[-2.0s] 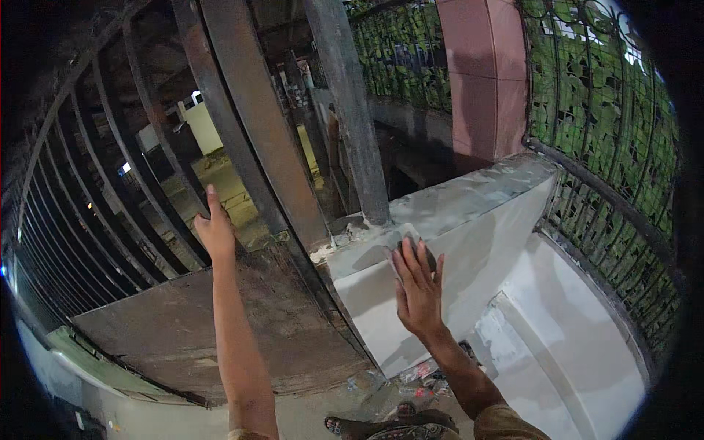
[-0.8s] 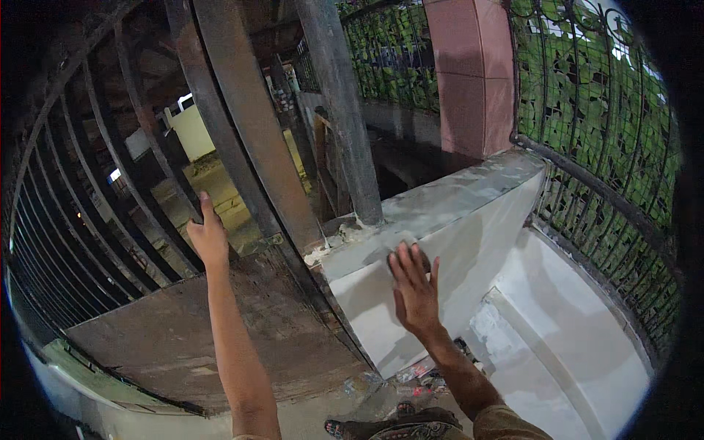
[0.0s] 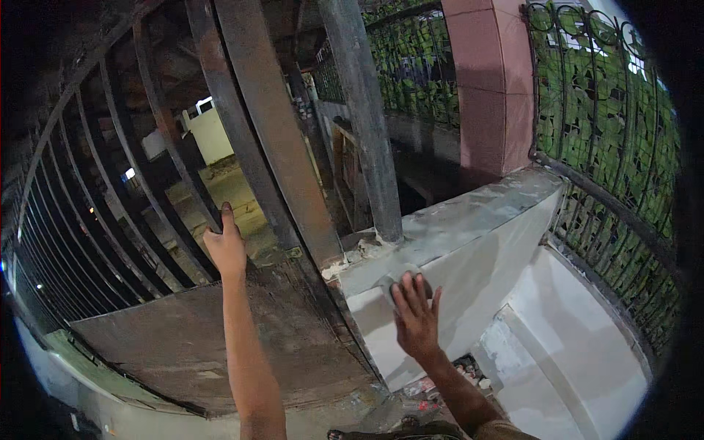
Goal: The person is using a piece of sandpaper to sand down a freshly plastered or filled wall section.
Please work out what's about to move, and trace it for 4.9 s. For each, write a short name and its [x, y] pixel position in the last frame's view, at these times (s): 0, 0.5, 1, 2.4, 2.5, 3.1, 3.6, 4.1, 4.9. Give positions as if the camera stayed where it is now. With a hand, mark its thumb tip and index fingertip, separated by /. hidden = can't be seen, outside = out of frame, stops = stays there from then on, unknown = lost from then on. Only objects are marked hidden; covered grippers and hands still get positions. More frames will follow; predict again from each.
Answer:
grey sandpaper piece: [407, 286] [415, 282] [426, 275] [435, 266] [414, 281] [428, 278] [401, 289] [393, 294] [457, 247]
right hand: [402, 308]/[400, 283] [405, 304]/[403, 278] [408, 300]/[409, 275] [412, 294]/[414, 267] [401, 307]/[400, 280] [409, 304]/[411, 277] [390, 314]/[389, 287] [385, 318]/[381, 294] [445, 279]/[448, 249]

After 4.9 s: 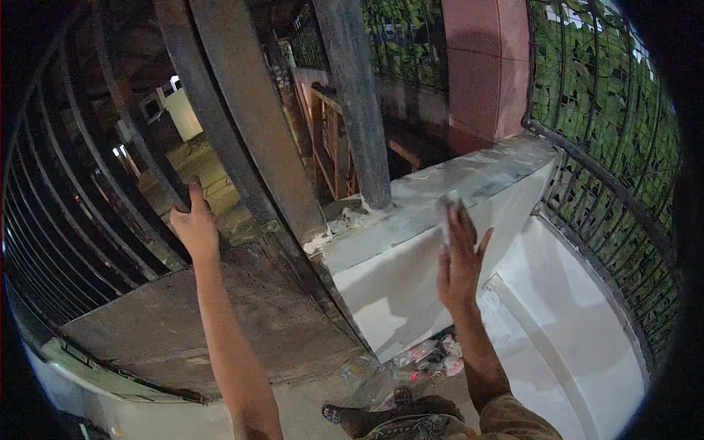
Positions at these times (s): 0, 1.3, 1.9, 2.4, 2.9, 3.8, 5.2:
grey sandpaper piece: [452, 214] [469, 213] [436, 232] [460, 216] [458, 217] [456, 214] hidden
right hand: [439, 249]/[442, 217] [445, 241]/[459, 210] [427, 256]/[431, 224] [440, 247]/[447, 216] [437, 249]/[442, 218] [450, 244]/[451, 212] unknown

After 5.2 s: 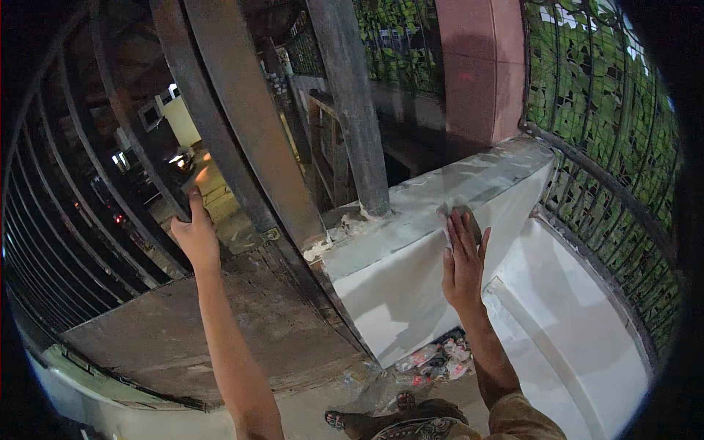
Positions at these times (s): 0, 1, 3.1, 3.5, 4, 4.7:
grey sandpaper piece: hidden [442, 229] [489, 206] [462, 222] [480, 203] hidden

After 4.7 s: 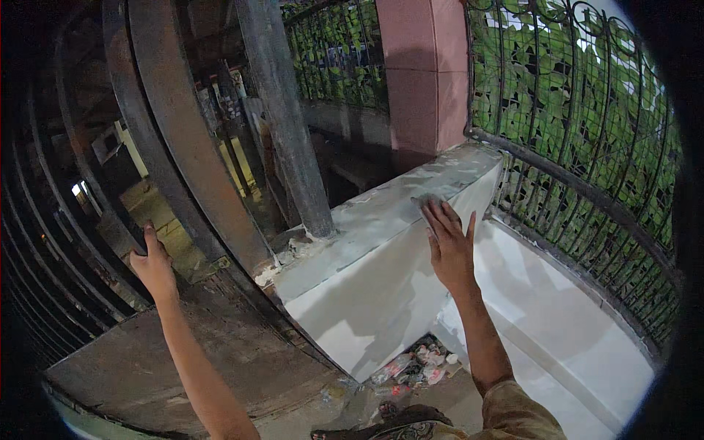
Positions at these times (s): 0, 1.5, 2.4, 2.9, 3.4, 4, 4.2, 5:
grey sandpaper piece: hidden [436, 211] [419, 219] [434, 210] [424, 217] [442, 201] [445, 202] [383, 248]

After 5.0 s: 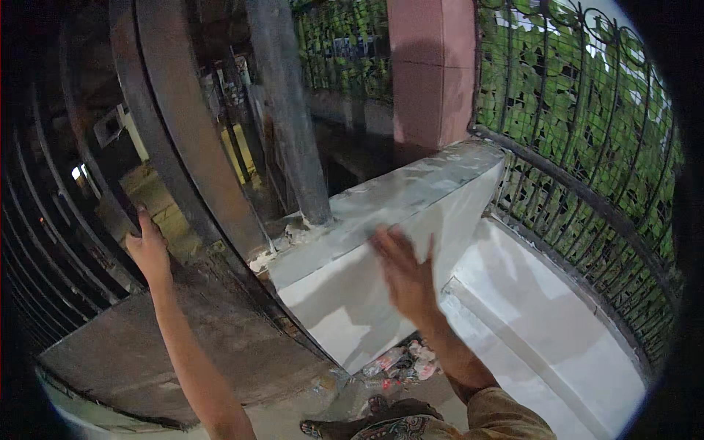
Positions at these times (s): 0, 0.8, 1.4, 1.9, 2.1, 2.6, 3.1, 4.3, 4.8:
grey sandpaper piece: [384, 239] [344, 256] [439, 205] [344, 257] [365, 242] [413, 218] [345, 255] [320, 263] [445, 194]
right hand: [389, 270]/[377, 239] [355, 292]/[340, 262] [438, 228]/[433, 205] [349, 291]/[337, 261] [374, 275]/[360, 247] [409, 244]/[406, 217] [354, 287]/[336, 261] [333, 298]/[313, 272] [447, 214]/[444, 190]

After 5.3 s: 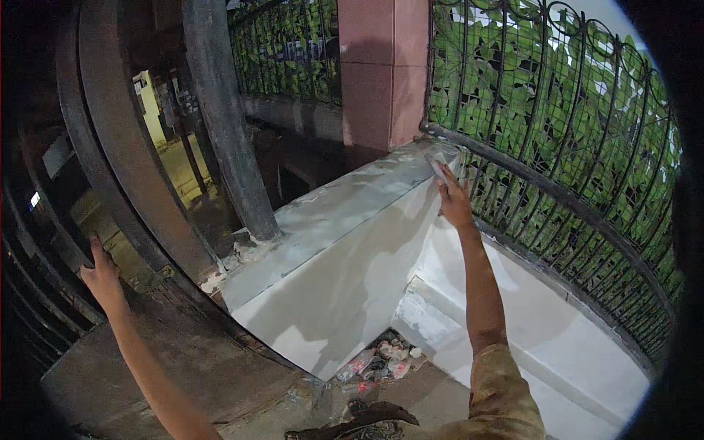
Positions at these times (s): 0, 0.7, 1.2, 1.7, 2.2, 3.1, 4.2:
grey sandpaper piece: [440, 168] [426, 177] [333, 249] [249, 298] [285, 276] [309, 265] [234, 307]
right hand: [438, 183]/[438, 165] [426, 192]/[425, 174] [331, 273]/[322, 247] [278, 331]/[244, 306] [293, 313]/[269, 287] [307, 302]/[301, 267] [265, 336]/[229, 312]

